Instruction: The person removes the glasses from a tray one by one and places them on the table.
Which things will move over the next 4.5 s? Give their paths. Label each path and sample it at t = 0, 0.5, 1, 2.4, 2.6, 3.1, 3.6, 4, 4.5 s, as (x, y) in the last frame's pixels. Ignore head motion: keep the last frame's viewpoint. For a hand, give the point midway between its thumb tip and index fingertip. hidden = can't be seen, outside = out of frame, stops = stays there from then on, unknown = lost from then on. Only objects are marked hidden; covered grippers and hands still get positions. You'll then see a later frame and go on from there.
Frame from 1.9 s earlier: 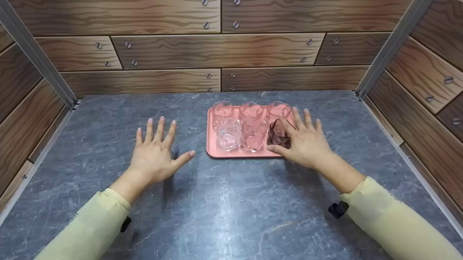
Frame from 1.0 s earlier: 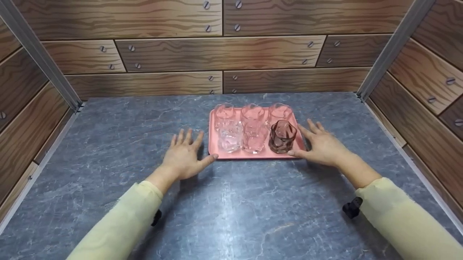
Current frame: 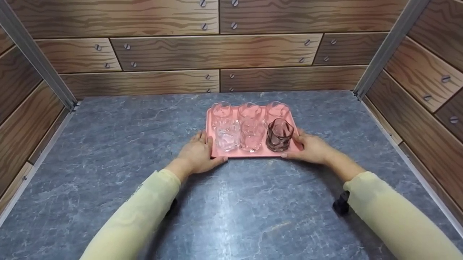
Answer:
pink plastic tray: (252, 131) (252, 131) (251, 137) (248, 161) stops
clear faceted glass: (228, 135) (228, 135) (226, 142) (218, 170) stops
pink-tinted faceted glass: (222, 113) (222, 113) (221, 118) (213, 142) stops
pink-tinted faceted glass: (252, 136) (252, 136) (251, 142) (246, 171) stops
pink-tinted faceted glass: (250, 113) (250, 113) (249, 119) (244, 143) stops
pink-tinted faceted glass: (276, 113) (276, 113) (276, 118) (274, 142) stops
dark smoky glass: (279, 135) (279, 135) (280, 142) (278, 169) stops
left hand: (225, 149) (225, 150) (224, 156) (215, 183) (215, 183) (214, 182) (218, 166) (226, 161) (227, 165)
right hand: (293, 146) (293, 147) (293, 153) (294, 179) stops

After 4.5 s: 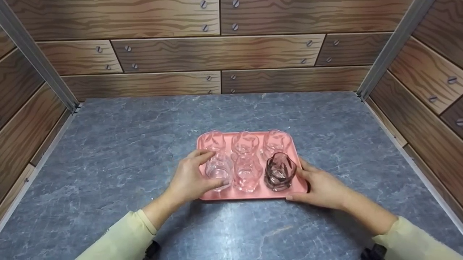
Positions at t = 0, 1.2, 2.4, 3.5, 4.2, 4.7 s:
clear faceted glass: (219, 172) (213, 172) (162, 138) (175, 126) (180, 126) (180, 125)
left hand: (228, 168) (223, 166) (171, 132) (183, 121) (189, 122) (192, 119)

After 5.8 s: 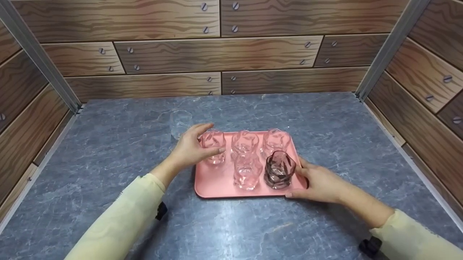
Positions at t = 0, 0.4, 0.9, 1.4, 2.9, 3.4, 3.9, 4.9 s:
pink-tinted faceted glass: (213, 147) (214, 147) (214, 147) (214, 146) (154, 113) (148, 120) (154, 127) (155, 128)
left hand: (226, 140) (225, 141) (225, 143) (225, 143) (166, 109) (158, 116) (163, 124) (164, 125)

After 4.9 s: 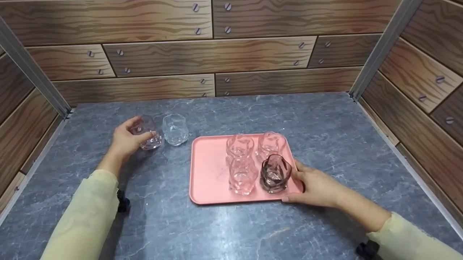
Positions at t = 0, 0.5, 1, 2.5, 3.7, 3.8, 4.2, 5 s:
pink-tinted faceted glass: (243, 176) (243, 176) (243, 176) (243, 176) (243, 176) (243, 176) (243, 177) (196, 145)
left hand: (157, 129) (149, 123) (161, 117) (241, 169) (255, 172) (256, 172) (256, 172) (209, 141)

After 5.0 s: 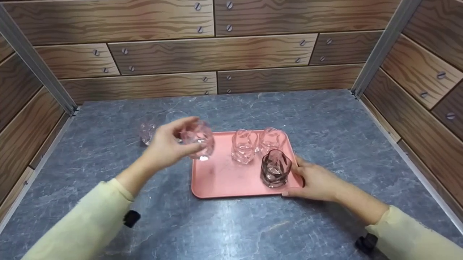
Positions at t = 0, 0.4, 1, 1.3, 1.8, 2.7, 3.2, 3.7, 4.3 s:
pink-tinted faceted glass: (198, 140) (176, 141) (174, 145) (175, 147) (176, 150) stops
left hand: (210, 136) (189, 136) (186, 141) (187, 143) (189, 145) (190, 146) (184, 139) (213, 125) (251, 130)

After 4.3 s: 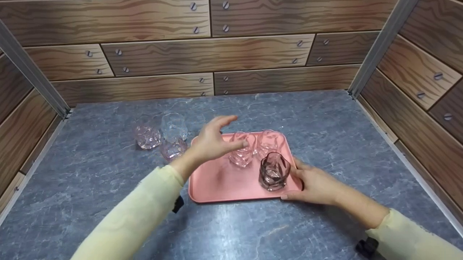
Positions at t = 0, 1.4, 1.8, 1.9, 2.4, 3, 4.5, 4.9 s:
pink-tinted faceted glass: (242, 149) (242, 149) (237, 140) (235, 136) (211, 125) (161, 123) (134, 149) (139, 153)
left hand: (249, 133) (254, 145) (250, 135) (247, 131) (225, 120) (176, 116) (148, 145) (152, 148)

